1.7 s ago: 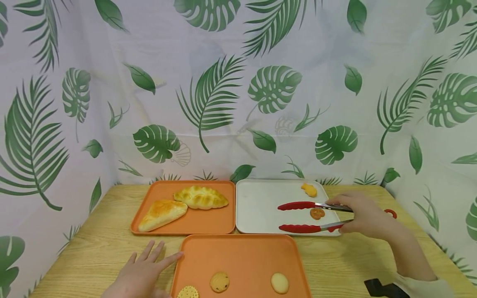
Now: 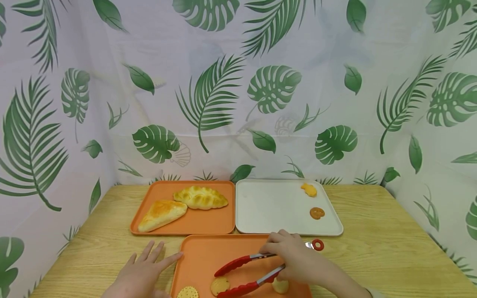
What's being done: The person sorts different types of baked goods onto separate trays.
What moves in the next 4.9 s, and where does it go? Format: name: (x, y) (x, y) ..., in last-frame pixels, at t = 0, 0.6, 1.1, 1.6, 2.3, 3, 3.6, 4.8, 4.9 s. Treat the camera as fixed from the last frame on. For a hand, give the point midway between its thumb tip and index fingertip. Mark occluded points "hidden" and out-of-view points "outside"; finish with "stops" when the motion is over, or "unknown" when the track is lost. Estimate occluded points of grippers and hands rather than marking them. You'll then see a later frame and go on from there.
red-tipped metal tongs: (265, 266) (275, 252) (296, 226) (319, 205) (321, 199) (319, 199) (324, 198) (329, 263) (330, 267)
chocolate chip cookie: (220, 286) (231, 269) (250, 230) (274, 197) (286, 189) stops
right hand: (273, 256) (282, 245) (301, 221) (322, 202) (325, 197) (321, 196) (325, 195) (326, 253) (326, 257)

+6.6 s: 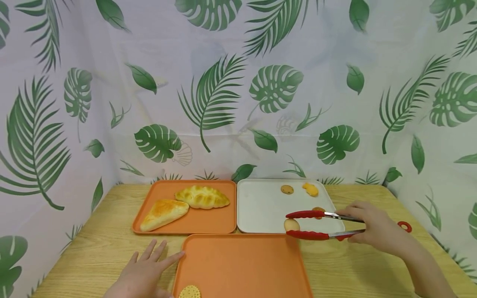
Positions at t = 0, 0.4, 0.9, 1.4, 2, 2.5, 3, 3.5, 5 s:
red-tipped metal tongs: (340, 225) (338, 214) (336, 215) (335, 214) (314, 218) (289, 240) (261, 261) (244, 279) (271, 234)
plain pale round cookie: (291, 225) (295, 212) (295, 209) (294, 213) stops
round yellow dotted cracker: (190, 293) (190, 293) (190, 293) (190, 293) (190, 293) (190, 293) (190, 293) (190, 293) (225, 234)
right hand: (340, 221) (337, 210) (334, 211) (333, 211) (316, 213) (291, 232) (267, 253) (247, 272) (276, 228)

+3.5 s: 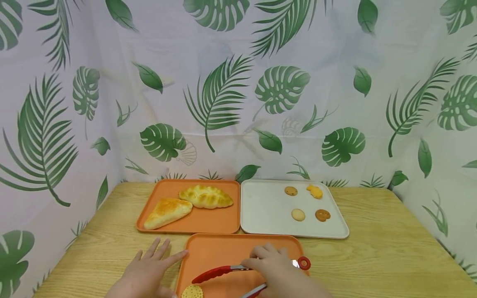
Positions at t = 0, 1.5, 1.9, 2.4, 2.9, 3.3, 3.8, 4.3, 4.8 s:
red-tipped metal tongs: (247, 280) (275, 235) (298, 214) (303, 205) (304, 201) (300, 199) (303, 202) (314, 222) (327, 252)
round yellow dotted cracker: (192, 292) (229, 234) (252, 205) (265, 194) (272, 189) stops
right hand: (251, 273) (280, 229) (301, 212) (307, 203) (308, 198) (304, 197) (308, 199) (315, 218) (326, 245)

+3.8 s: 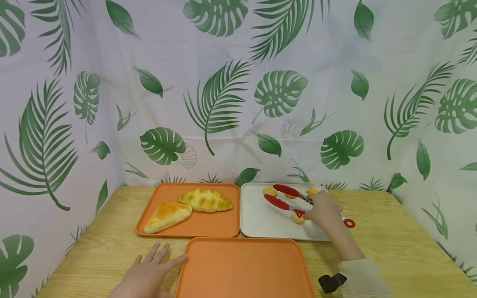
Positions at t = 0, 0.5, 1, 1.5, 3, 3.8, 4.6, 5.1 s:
red-tipped metal tongs: (303, 204) (313, 225) (327, 255) (331, 279) (324, 265) (319, 224) (316, 221) (312, 227)
golden swirl cookie: hidden hidden hidden hidden (276, 284) (273, 222) (273, 218) (273, 218)
right hand: (307, 202) (315, 221) (326, 248) (331, 268) (324, 254) (321, 219) (317, 216) (312, 222)

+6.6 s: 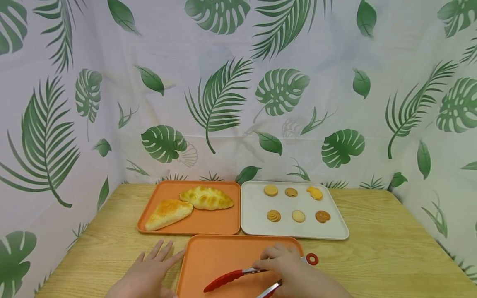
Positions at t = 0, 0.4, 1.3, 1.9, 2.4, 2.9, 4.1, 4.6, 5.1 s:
red-tipped metal tongs: (258, 280) (257, 284) (266, 260) (284, 219) (292, 199) (290, 196) (288, 199) (297, 227) (300, 263)
embossed scalloped biscuit: hidden hidden (220, 275) (238, 219) (252, 193) stops
right hand: (261, 274) (260, 277) (273, 251) (289, 215) (296, 196) (294, 193) (292, 197) (301, 222) (302, 253)

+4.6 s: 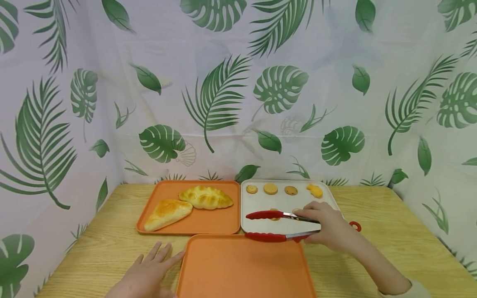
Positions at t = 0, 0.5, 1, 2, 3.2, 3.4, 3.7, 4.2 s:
red-tipped metal tongs: (297, 226) (300, 262) (294, 283) (286, 270) (291, 213) (291, 213) (291, 213) (311, 217)
chocolate chip cookie: hidden hidden hidden (237, 289) (251, 211) stops
right hand: (301, 220) (302, 252) (295, 277) (291, 257) (295, 208) (295, 208) (295, 208) (313, 213)

